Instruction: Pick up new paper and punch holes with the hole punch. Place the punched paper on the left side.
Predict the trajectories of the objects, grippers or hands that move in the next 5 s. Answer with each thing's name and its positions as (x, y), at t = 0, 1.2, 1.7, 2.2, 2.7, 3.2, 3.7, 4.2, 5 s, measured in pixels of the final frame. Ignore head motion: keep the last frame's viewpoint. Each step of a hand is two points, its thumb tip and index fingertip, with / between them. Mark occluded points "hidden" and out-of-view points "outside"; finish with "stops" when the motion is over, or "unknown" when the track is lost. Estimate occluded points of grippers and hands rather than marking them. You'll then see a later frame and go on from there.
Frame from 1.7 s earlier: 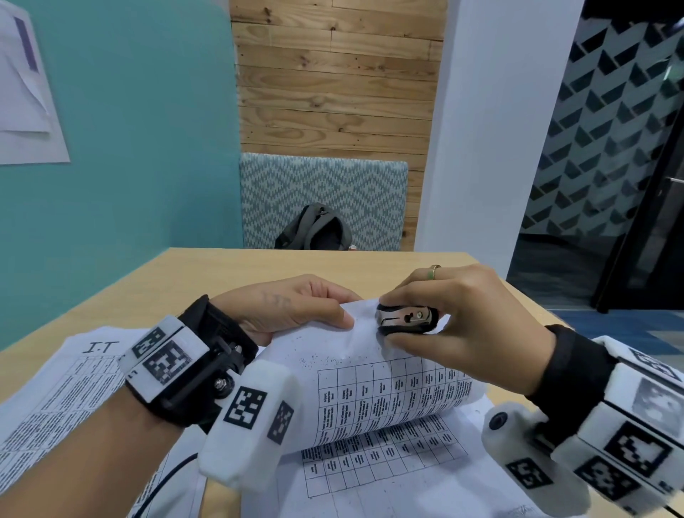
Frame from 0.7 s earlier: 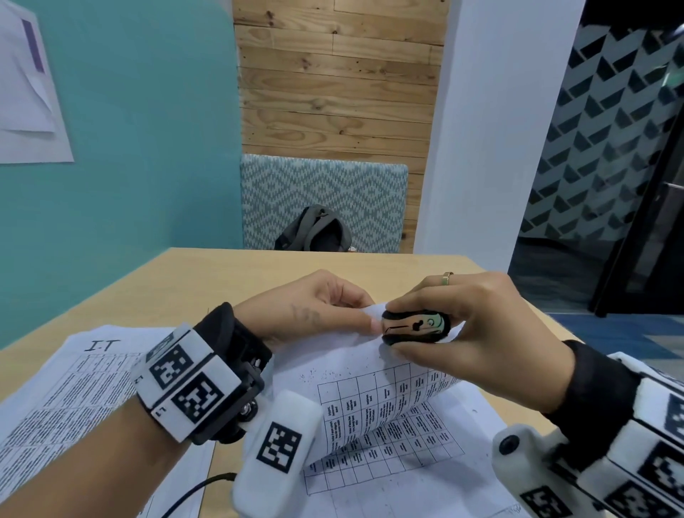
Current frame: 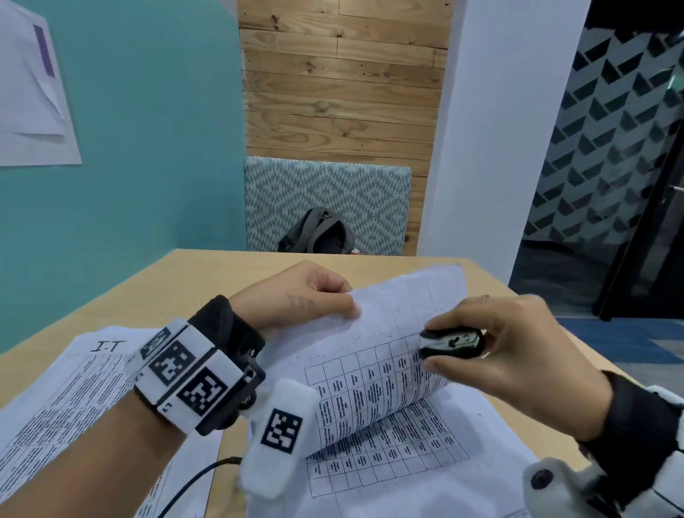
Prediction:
small black and metal hole punch: (451, 343) (472, 327) (490, 283) (447, 385) (432, 407) (434, 407) (444, 412) (463, 364) (523, 234)
printed paper with table: (363, 368) (420, 376) (470, 333) (160, 258) (96, 450) (48, 405) stops
printed paper with table: (390, 459) (390, 459) (390, 459) (390, 459) (390, 459) (390, 459) (425, 401) (440, 357) (418, 239)
left hand: (365, 313)/(352, 324) (350, 320)/(357, 306) (299, 292)/(298, 280) (105, 172)/(99, 181) (78, 386)/(47, 364) (290, 336)/(290, 320) (316, 331)/(303, 314) (329, 258)/(317, 262) (383, 161)/(350, 167)
right hand: (427, 372)/(419, 345) (486, 366)/(444, 326) (521, 310)/(469, 268) (429, 378)/(414, 384) (417, 404)/(414, 408) (420, 404)/(422, 423) (432, 410)/(427, 422) (460, 367)/(438, 347) (560, 236)/(492, 203)

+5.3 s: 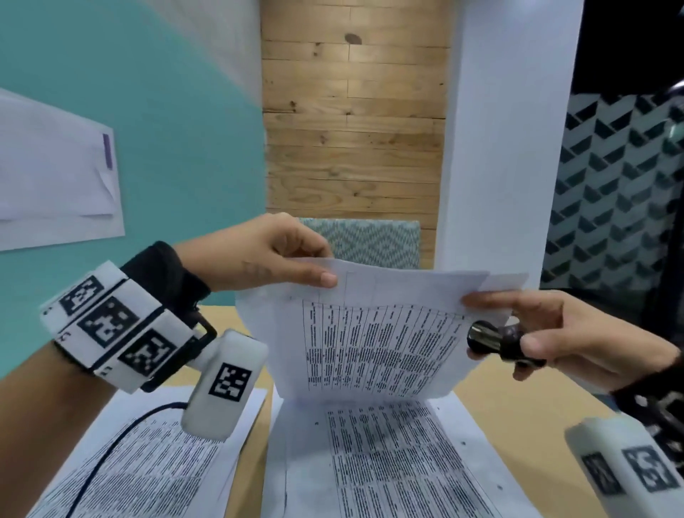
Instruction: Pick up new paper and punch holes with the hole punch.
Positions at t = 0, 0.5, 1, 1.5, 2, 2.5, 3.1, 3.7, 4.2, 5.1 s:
small black and metal hole punch: (502, 342) (522, 433) (516, 418) (443, 307) (375, 360) (368, 368) (370, 368) (374, 372) (384, 367) (408, 368)
printed paper with table: (374, 336) (373, 405) (388, 427) (364, 423) (350, 439) (347, 442) (352, 442) (351, 445) (355, 445) (358, 438)
left hand: (348, 280)/(313, 290) (278, 352)/(287, 337) (359, 363)/(347, 363) (343, 366)/(335, 362) (351, 358)/(355, 368) (351, 360)/(355, 370) (351, 358)/(359, 368) (354, 363)/(356, 372) (365, 371)/(365, 371) (357, 366)/(353, 370)
right hand: (559, 373)/(470, 308) (563, 461)/(464, 367) (552, 438)/(471, 373) (420, 334)/(413, 295) (363, 392)/(364, 357) (363, 393)/(363, 374) (357, 379)/(355, 370) (360, 379)/(364, 376) (365, 386)/(360, 369) (389, 390)/(387, 374)

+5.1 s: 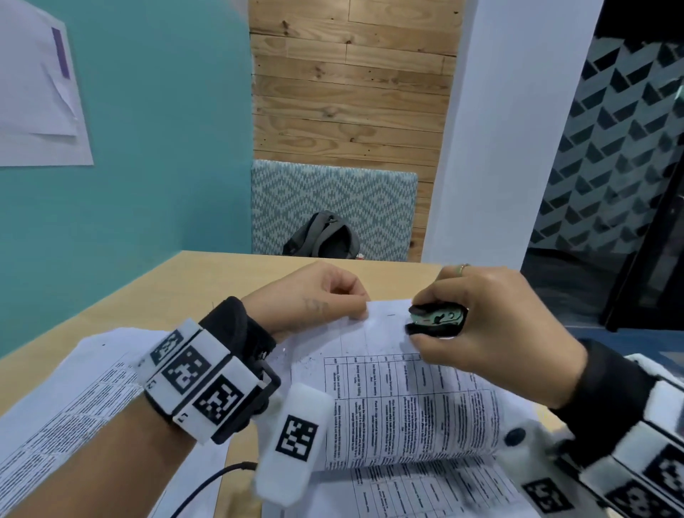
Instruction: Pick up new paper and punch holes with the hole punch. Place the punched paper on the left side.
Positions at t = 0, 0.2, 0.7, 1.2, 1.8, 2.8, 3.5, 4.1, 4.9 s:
small black and metal hole punch: (436, 318) (441, 326) (417, 325) (417, 330) (421, 332) (468, 360) (502, 369) (533, 295) (468, 420)
printed paper with table: (398, 395) (398, 393) (400, 406) (401, 409) (399, 412) (391, 390) (401, 388) (440, 313) (189, 284)
left hand: (374, 314)/(370, 319) (377, 315)/(378, 321) (386, 324)/(396, 330) (387, 321)/(399, 330) (395, 335)/(402, 335) (378, 311)/(371, 322) (373, 321)/(391, 310) (312, 344)/(330, 309) (132, 182)/(128, 178)
right hand: (415, 340)/(410, 324) (422, 343)/(415, 327) (400, 350)/(398, 320) (402, 345)/(404, 331) (397, 348)/(391, 336) (447, 391)/(435, 367) (522, 415)/(471, 363) (592, 333)/(514, 280) (446, 420)/(431, 399)

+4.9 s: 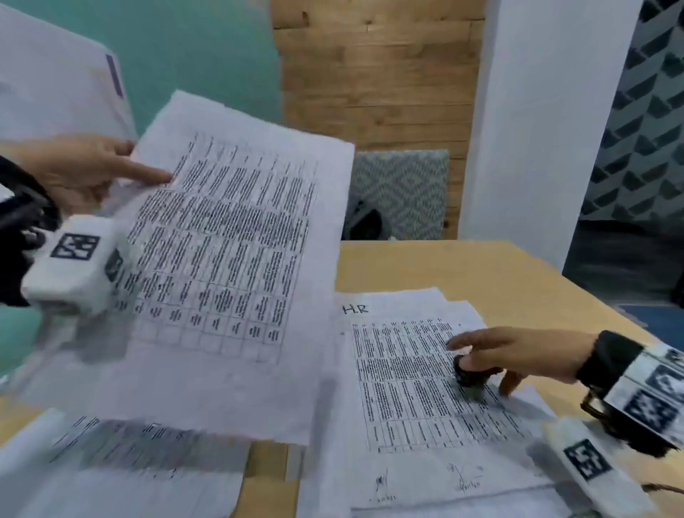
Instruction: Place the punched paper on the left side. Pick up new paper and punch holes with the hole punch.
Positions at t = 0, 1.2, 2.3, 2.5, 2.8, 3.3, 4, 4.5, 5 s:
small black and metal hole punch: (471, 371) (467, 388) (484, 305) (500, 250) (507, 205) (527, 251) (536, 302) (521, 315) (519, 315)
printed paper with table: (219, 251) (151, 341) stops
printed paper marked H.R: (422, 385) (427, 376) (404, 294) (393, 226) (396, 187) (396, 227) (394, 236) (386, 265) (390, 316)
left hand: (174, 177)/(171, 173) (362, 308)/(361, 286) (372, 219)/(366, 212) (365, 131)/(358, 123) (379, 79)/(373, 81) (339, 205)/(330, 205) (314, 195)/(317, 203) (309, 251)/(342, 217) (362, 254)/(354, 258)
right hand: (448, 369)/(439, 355) (456, 390)/(438, 373) (477, 305)/(462, 291) (490, 250)/(482, 236) (497, 202)/(493, 187) (561, 256)/(496, 218) (551, 299)/(480, 264) (559, 331)/(472, 255) (542, 316)/(485, 279)

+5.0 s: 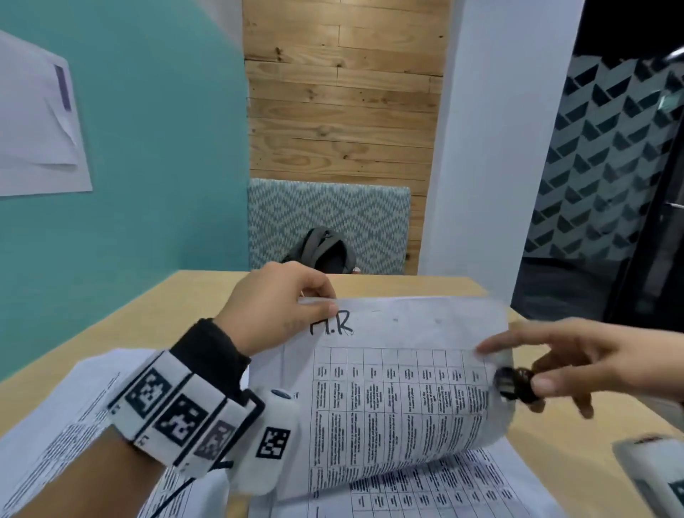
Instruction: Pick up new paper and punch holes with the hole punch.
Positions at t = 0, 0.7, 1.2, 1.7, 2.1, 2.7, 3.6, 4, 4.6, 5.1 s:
small black and metal hole punch: (517, 385) (384, 332) (382, 340) (385, 346) (391, 338) (402, 333) (404, 344) stops
printed paper marked H.R: (390, 395) (380, 424) (382, 425) (383, 426) (380, 424) (389, 421) (383, 428) stops
left hand: (343, 304)/(335, 308) (356, 331)/(365, 341) (359, 328)/(366, 338) (363, 334)/(370, 341) (369, 344)/(369, 346) (375, 338)/(369, 345) (367, 353)/(380, 356) (368, 349)/(383, 355) (369, 353)/(386, 355) (377, 352)/(387, 355)
right hand: (547, 391)/(476, 339) (373, 367)/(368, 322) (380, 361)/(374, 340) (378, 356)/(384, 349) (374, 357)/(369, 343) (380, 355)/(373, 334) (389, 372)/(378, 331) (389, 374)/(382, 341) (390, 359)/(396, 354) (384, 366)/(376, 351)

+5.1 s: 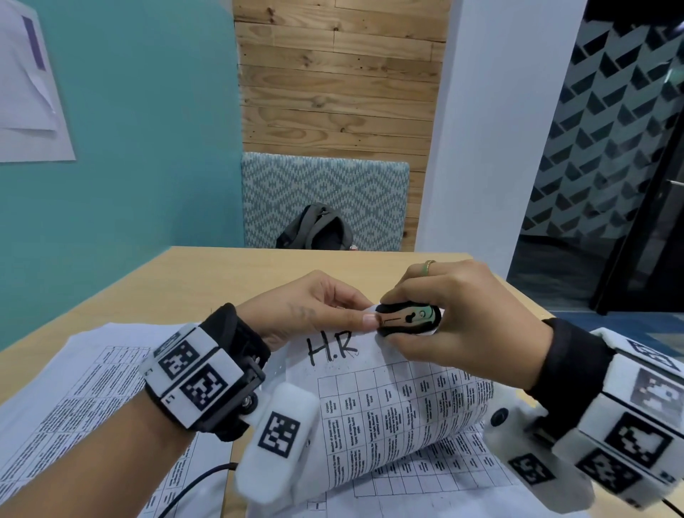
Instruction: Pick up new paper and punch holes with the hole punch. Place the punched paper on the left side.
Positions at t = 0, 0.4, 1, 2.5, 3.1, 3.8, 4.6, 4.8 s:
small black and metal hole punch: (408, 318) (420, 313) (443, 370) (494, 326) (440, 428) (446, 428) (444, 426) (444, 413)
printed paper marked H.R: (385, 404) (388, 397) (372, 389) (347, 216) (93, 437) (184, 479) stops
printed paper with table and side strip: (422, 477) (422, 477) (422, 477) (422, 477) (422, 477) (422, 477) (417, 415) (417, 403)
left hand: (379, 324)/(388, 327) (389, 317)/(385, 328) (368, 309)/(359, 322) (249, 194)/(247, 195) (57, 349)/(68, 350) (296, 314)/(302, 302) (357, 307)/(351, 302) (353, 290)/(348, 291)
right hand: (386, 337)/(378, 323) (396, 335)/(388, 316) (430, 402)/(412, 379) (533, 356)/(474, 321) (425, 431)/(414, 430) (435, 436)/(418, 425) (433, 432)/(410, 424) (434, 423)/(413, 415)

